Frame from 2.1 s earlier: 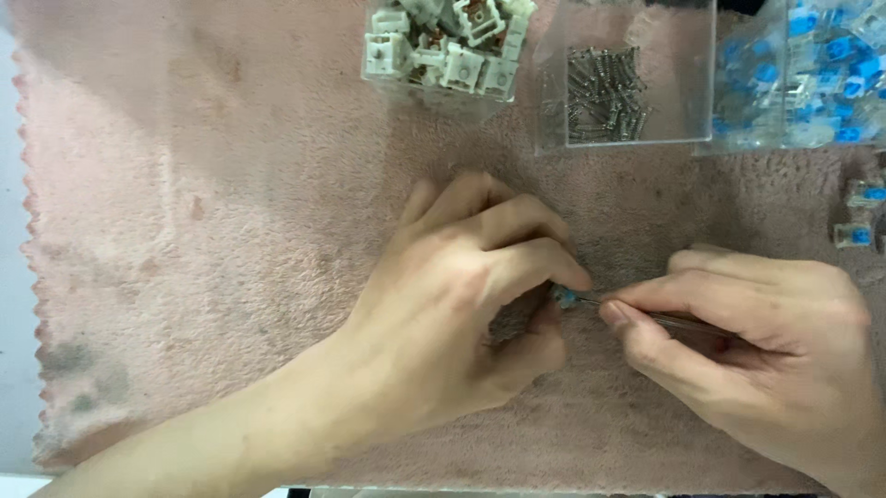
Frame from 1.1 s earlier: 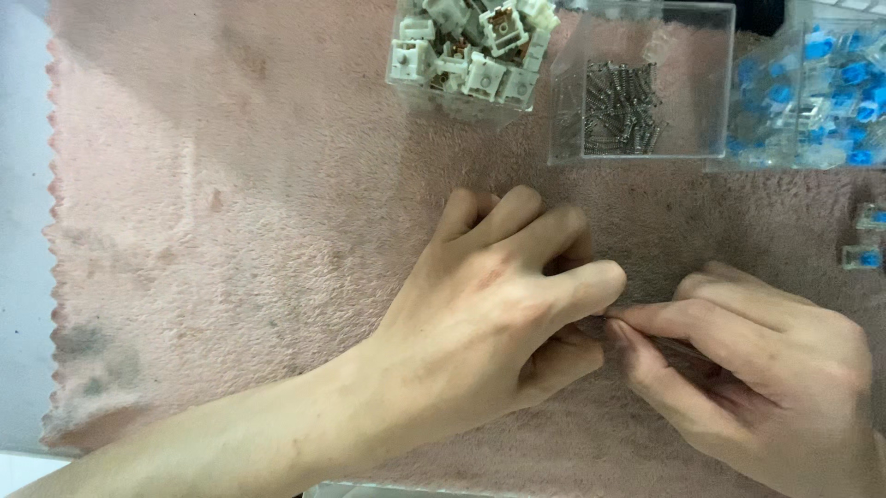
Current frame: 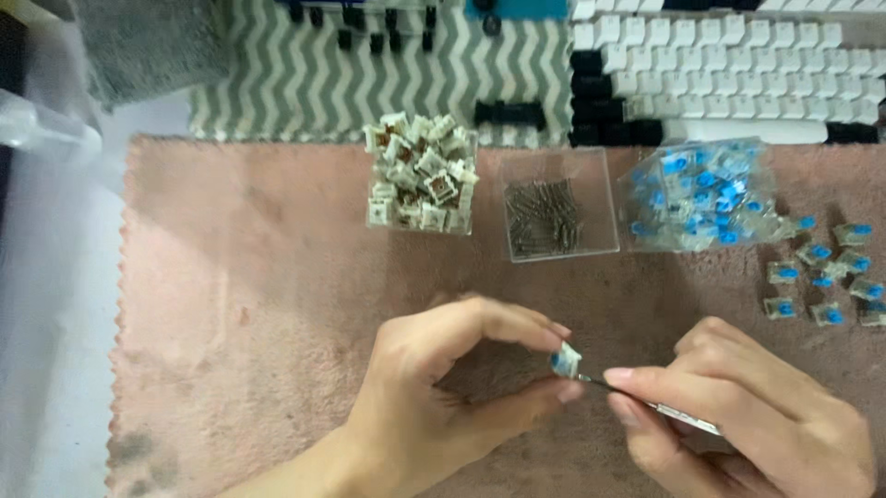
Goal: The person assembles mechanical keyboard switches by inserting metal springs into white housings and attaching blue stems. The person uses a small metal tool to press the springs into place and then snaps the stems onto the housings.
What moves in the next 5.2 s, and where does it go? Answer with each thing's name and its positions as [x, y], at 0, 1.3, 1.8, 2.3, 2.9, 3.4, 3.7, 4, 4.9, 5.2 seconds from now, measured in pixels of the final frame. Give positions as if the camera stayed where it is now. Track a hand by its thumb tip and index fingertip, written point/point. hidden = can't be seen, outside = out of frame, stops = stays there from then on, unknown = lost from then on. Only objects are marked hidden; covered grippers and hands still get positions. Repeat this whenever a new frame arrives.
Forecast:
keyboard switch with blue stem: [566, 361] [555, 391] [561, 377] [558, 387] [551, 387] [544, 383] [547, 384] [549, 388] [550, 393] [558, 391]
small metal screwdriver: [656, 405] [647, 408] [647, 398] [581, 385] [580, 380] [568, 374] [568, 378] [570, 384] [577, 392] [589, 386]
left hand: [578, 394]/[553, 350] [559, 405]/[563, 373] [572, 398]/[566, 363] [560, 402]/[565, 371] [560, 397]/[549, 377] [553, 397]/[545, 370] [551, 399]/[551, 369] [551, 396]/[555, 374] [561, 408]/[557, 382] [567, 410]/[570, 376]
right hand: [609, 385]/[606, 365] [597, 398]/[599, 411] [599, 391]/[590, 388] [600, 386]/[617, 466] [600, 394]/[588, 458] [579, 400]/[573, 441] [583, 405]/[573, 430] [584, 412]/[581, 413] [581, 420]/[592, 391] [606, 416]/[610, 416]

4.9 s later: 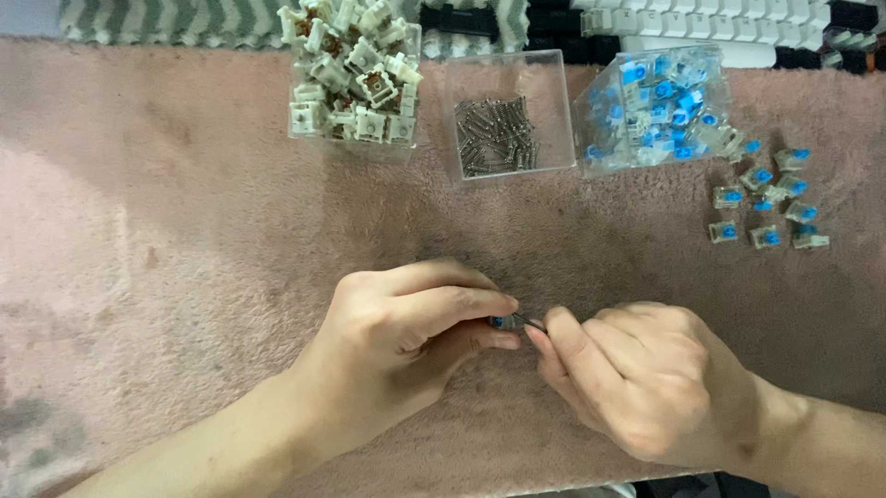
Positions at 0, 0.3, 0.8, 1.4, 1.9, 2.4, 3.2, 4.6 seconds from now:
keyboard switch with blue stem: [505, 322] [514, 318] [509, 290] [526, 305] [522, 316] [509, 315] [501, 315] [508, 292]
small metal screwdriver: [533, 324] [544, 317] [575, 341] [569, 329] [561, 342] [536, 333] [527, 332] hidden
left hand: [516, 337]/[512, 310] [522, 336]/[525, 301] [514, 335]/[514, 271] [521, 343]/[534, 282] [524, 355]/[528, 297] [509, 319]/[515, 300] [505, 324]/[508, 300] [522, 322]/[517, 283]
right hand: [536, 351]/[548, 321] [561, 345]/[565, 346] [552, 325]/[546, 317] [593, 342]/[574, 339] [582, 355]/[576, 363] [557, 356]/[546, 359] [546, 362]/[533, 351] [583, 282]/[592, 230]

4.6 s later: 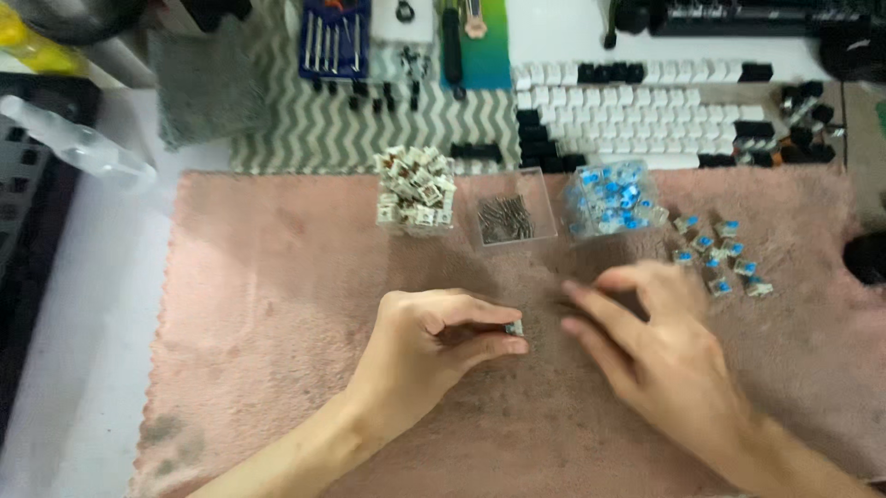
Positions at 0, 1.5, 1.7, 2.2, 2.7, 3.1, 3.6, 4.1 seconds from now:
left hand: [525, 349]/[519, 322] [519, 355]/[500, 305] [515, 351]/[499, 304] [507, 343]/[495, 314] [515, 345]/[503, 318] [509, 334]/[502, 313] [511, 342]/[503, 312] [513, 345]/[502, 311]
right hand: [570, 326]/[570, 286] [522, 359]/[516, 327] [518, 356]/[511, 326] [520, 350]/[511, 322] [523, 343]/[508, 312] [526, 345]/[525, 312] [530, 347]/[530, 313] [532, 351]/[535, 322]

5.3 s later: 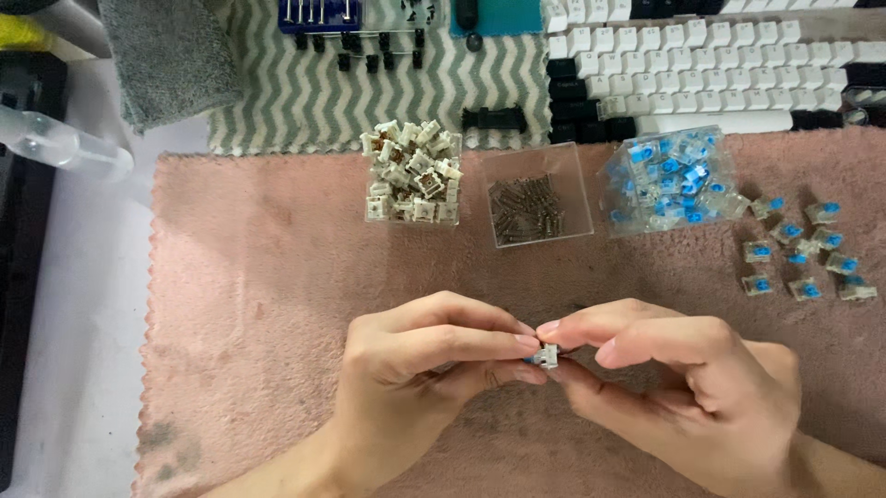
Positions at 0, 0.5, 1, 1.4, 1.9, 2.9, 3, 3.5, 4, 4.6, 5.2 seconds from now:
keyboard switch with blue stem: [544, 356] [547, 343] [547, 342] [554, 339] [557, 344] [542, 348] [541, 346] [547, 348] [543, 347] [550, 338] [557, 342]
left hand: [533, 373]/[529, 352] [534, 362]/[537, 346] [531, 360]/[517, 339] [533, 369]/[536, 343] [545, 375]/[535, 353] [524, 393]/[535, 363] [520, 388]/[537, 361] [528, 358]/[539, 321] [530, 358]/[529, 317] [544, 356]/[532, 313] [542, 377]/[532, 306]
right hand: [562, 392]/[610, 353] [557, 371]/[595, 339] [555, 374]/[566, 343] [566, 368]/[583, 339] [583, 357]/[574, 329] [556, 376]/[555, 343] [560, 368]/[553, 339] [568, 364]/[566, 326] [565, 375]/[569, 348] [562, 358]/[563, 339] [574, 358]/[600, 308]

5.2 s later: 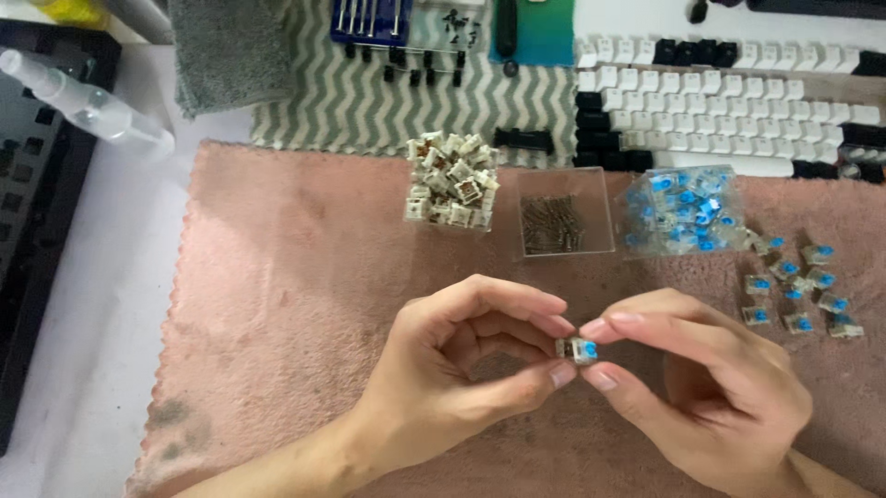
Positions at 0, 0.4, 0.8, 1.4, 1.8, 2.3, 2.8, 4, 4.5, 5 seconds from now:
keyboard switch with blue stem: [577, 350] [578, 353] [570, 351] [571, 347] [573, 345] [571, 348] [567, 362] [558, 349] [557, 340] [563, 339]
left hand: [564, 380]/[558, 314] [564, 384]/[561, 324] [563, 376]/[559, 327] [564, 377]/[560, 329] [562, 377]/[559, 329] [564, 386]/[559, 329] [568, 393]/[568, 341] [558, 377]/[558, 313] [551, 362]/[557, 301] [552, 360]/[553, 329]
right hand: [589, 367]/[620, 321] [599, 367]/[615, 353] [689, 330]/[656, 283] [678, 333]/[647, 316] [607, 357]/[609, 337] [612, 360]/[596, 345] [598, 372]/[595, 358] [605, 373]/[581, 355] [573, 371]/[580, 331] [581, 362]/[574, 330]

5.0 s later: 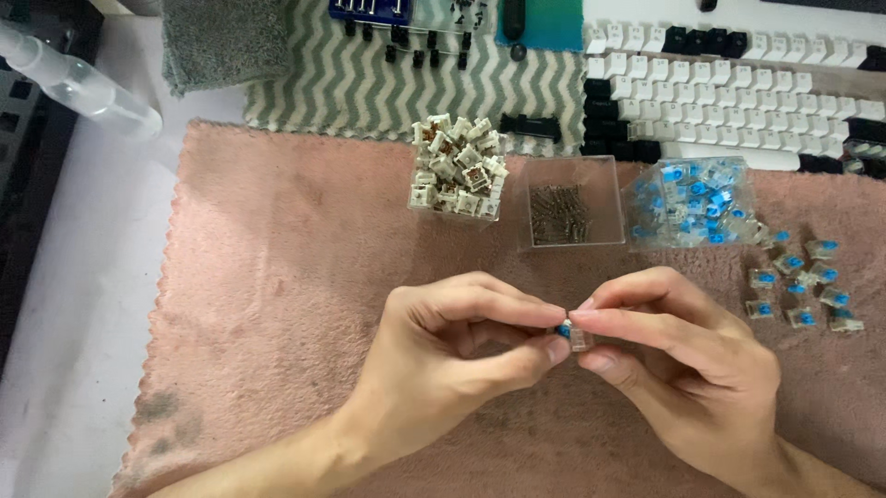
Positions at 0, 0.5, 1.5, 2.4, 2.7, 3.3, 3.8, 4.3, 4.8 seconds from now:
keyboard switch with blue stem: [569, 333] [567, 339] [573, 353] [572, 362] [575, 362] [578, 361] [575, 346] stops
left hand: [558, 355]/[560, 323] [563, 349]/[558, 335] [557, 376]/[571, 345] [564, 383]/[569, 329] [572, 391]/[572, 333] [562, 393]/[576, 364] [564, 377]/[566, 318] [567, 374]/[569, 321] [566, 372]/[567, 328]
right hand: [585, 356]/[580, 324] [585, 363]/[594, 333] [582, 372]/[590, 343] [587, 378]/[587, 353] [593, 377]/[589, 348] [590, 380]/[589, 349] [596, 365]/[588, 338] [592, 364]/[588, 337] [584, 371]/[583, 341]

